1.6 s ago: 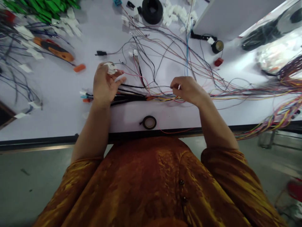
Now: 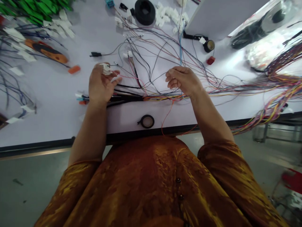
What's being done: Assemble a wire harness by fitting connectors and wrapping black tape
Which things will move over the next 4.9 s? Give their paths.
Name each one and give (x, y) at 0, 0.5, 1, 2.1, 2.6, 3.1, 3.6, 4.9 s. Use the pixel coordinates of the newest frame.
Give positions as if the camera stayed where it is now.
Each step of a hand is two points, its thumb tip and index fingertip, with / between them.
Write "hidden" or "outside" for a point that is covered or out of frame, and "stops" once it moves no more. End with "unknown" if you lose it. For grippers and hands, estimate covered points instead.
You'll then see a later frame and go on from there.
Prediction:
white plastic connector: (106, 69) (107, 69) (105, 68) (105, 68) (103, 66) (106, 67) (108, 68) (116, 76)
multicolored wire harness: (163, 98) (162, 97) (159, 97) (159, 95) (163, 93) (162, 94) (162, 94) (170, 96)
left hand: (102, 65)/(106, 65) (99, 61)/(106, 68) (99, 60)/(106, 68) (101, 61)/(108, 65) (99, 59)/(109, 63) (101, 62)/(111, 65) (105, 62)/(114, 66) (97, 69)/(98, 69)
right hand: (166, 71)/(166, 76) (168, 70)/(163, 70) (160, 87)/(160, 87) (141, 57)/(142, 58) (120, 74)/(124, 79) (119, 74)/(124, 81) (119, 73)/(123, 82) (195, 96)/(191, 97)

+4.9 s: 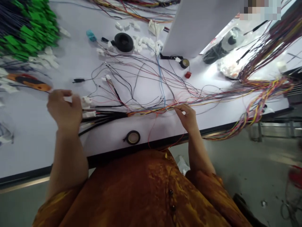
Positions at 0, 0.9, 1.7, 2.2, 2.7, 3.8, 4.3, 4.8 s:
thin orange wire: (151, 131) (154, 129) (155, 94) (154, 97) (157, 99) (154, 98) (139, 80) (148, 99)
multicolored wire harness: (153, 110) (162, 109) (157, 108) (156, 109) (154, 110) (154, 112) (151, 113) (149, 113)
left hand: (78, 94)/(80, 94) (161, 112)/(159, 111) (144, 90)/(142, 91) (147, 89)/(148, 92) (154, 95)/(151, 95) (148, 93)/(149, 91) (94, 71)/(93, 67) (135, 87)/(135, 85)
right hand: (175, 108)/(173, 110) (156, 116)/(159, 114) (197, 99)/(194, 101) unknown

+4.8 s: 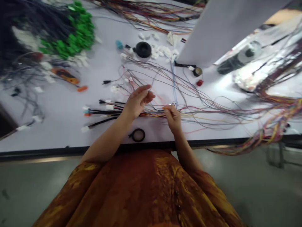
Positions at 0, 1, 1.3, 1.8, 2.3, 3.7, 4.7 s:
thin orange wire: (159, 100) (164, 101) (164, 100) (163, 100) (163, 95) (161, 93) (167, 93)
multicolored wire harness: (158, 113) (173, 113) (172, 113) (171, 113) (170, 113) (162, 113) (166, 114)
left hand: (149, 88)/(149, 86) (172, 102)/(176, 102) (172, 104)/(178, 103) (173, 102)/(177, 101) (175, 100)/(177, 102) (161, 77)/(164, 83) (175, 82)/(177, 86)
right hand: (165, 109)/(163, 110) (178, 105)/(181, 106) (177, 107)/(179, 105) (177, 106)/(178, 105) (175, 107)/(175, 107) (170, 103)/(169, 100) (174, 105)/(172, 108)

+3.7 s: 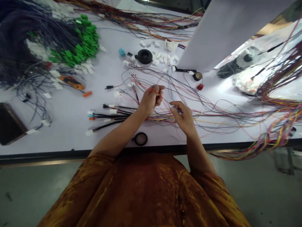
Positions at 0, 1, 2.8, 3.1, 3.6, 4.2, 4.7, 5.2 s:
thin orange wire: (161, 98) (168, 98) (161, 93) (162, 89) (152, 92) stops
multicolored wire harness: (163, 117) (168, 118) hidden (162, 118) (152, 116) stops
left hand: (161, 82)/(164, 88) (174, 87)/(177, 91) (140, 72)/(141, 65) (115, 62)/(120, 60) (97, 74)/(113, 78) (106, 85)/(111, 79) (118, 92)/(117, 87) (114, 92)/(118, 90)
right hand: (170, 107)/(169, 105) (174, 110)/(173, 112) unknown

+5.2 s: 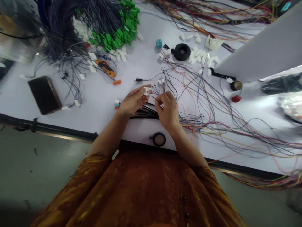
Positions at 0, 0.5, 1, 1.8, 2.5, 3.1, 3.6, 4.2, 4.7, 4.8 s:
white plastic connector: (147, 91) (146, 91) (146, 91) (147, 94) (148, 95) (144, 92) (144, 92) (147, 94) (146, 94) (141, 95)
left hand: (147, 88)/(150, 86) (147, 88)/(150, 85) (147, 89)/(150, 86) (148, 94)/(152, 88) (151, 94)/(152, 91) (145, 90)/(147, 87) (146, 91)/(148, 87) (149, 95)/(150, 90) (149, 94)/(150, 90) (146, 91)/(147, 90)
right hand: (157, 100)/(157, 104) (156, 100)/(155, 104) (155, 100)/(154, 105) (157, 100)/(155, 103) (156, 97)/(155, 102) (155, 98)/(153, 99) (154, 97)/(152, 101) (153, 95)/(152, 100) (151, 97)/(150, 102) (153, 99)/(153, 100)

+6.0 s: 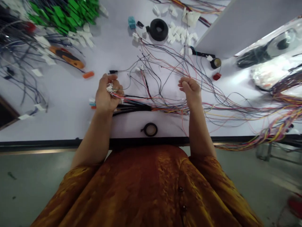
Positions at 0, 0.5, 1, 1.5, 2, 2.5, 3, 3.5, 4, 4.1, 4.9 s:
white plastic connector: (111, 89) (116, 91) (118, 92) (116, 91) (118, 94) (120, 94) stops
left hand: (99, 68)/(114, 79) (109, 69)/(121, 81) (116, 74)/(123, 83) (112, 76)/(119, 83) (120, 81)/(126, 85) (121, 80)/(127, 86) (122, 82)/(127, 87) (120, 81)/(127, 87) (122, 83)/(126, 88) stops
right hand: (182, 82)/(179, 80) (161, 104)/(156, 101) (159, 107)/(158, 102) (164, 109)/(161, 108) (160, 106)/(160, 108) (163, 108)/(161, 111) (162, 106)/(160, 107) (164, 112)/(162, 113) (162, 108)/(161, 110) stops

